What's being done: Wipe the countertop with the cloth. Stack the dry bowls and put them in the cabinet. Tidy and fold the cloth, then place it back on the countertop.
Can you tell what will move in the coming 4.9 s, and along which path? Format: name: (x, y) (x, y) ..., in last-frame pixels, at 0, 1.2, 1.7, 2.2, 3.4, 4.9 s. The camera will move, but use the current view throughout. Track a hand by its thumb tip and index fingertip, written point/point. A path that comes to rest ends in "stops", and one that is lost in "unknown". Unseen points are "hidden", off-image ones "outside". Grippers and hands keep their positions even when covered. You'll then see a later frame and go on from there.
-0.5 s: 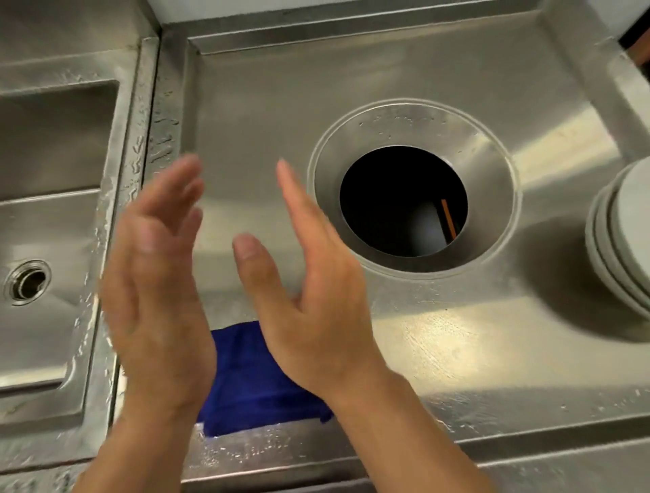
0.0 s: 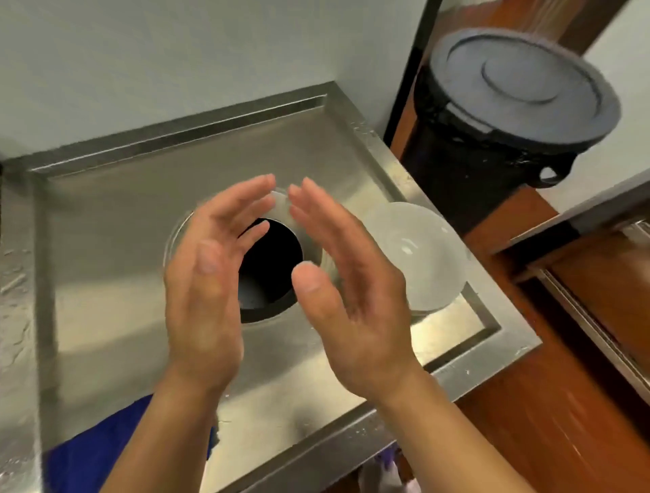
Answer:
stack of white bowls: (416, 258) (407, 224) outside outside outside hidden
right hand: (299, 247)/(310, 186) (508, 173)/(516, 133) outside unknown

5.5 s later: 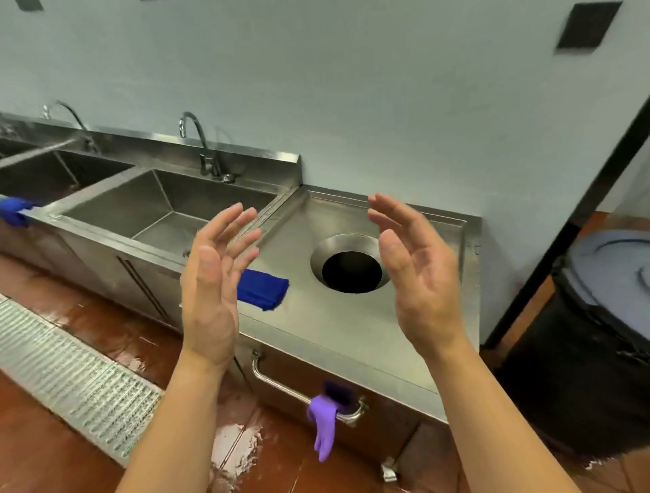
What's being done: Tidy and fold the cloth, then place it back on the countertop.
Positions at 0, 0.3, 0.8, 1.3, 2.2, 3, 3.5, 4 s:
folded blue cloth: (259, 289) (259, 289) (259, 289) (259, 286) (291, 240) (399, 285) (405, 318) (403, 313)
left hand: (216, 236)/(238, 206) (207, 203)/(221, 196) (258, 250)/(262, 238) (257, 285)/(257, 276) (285, 235)/(286, 230) (383, 272)/(387, 267) (388, 304)/(391, 300) (376, 303)/(383, 294)
right hand: (381, 231)/(376, 198) (292, 199)/(295, 185) (283, 257)/(293, 250) (273, 284)/(283, 278) (323, 246)/(323, 240) (429, 289)/(432, 284) (430, 322)/(440, 320) (435, 310)/(444, 306)

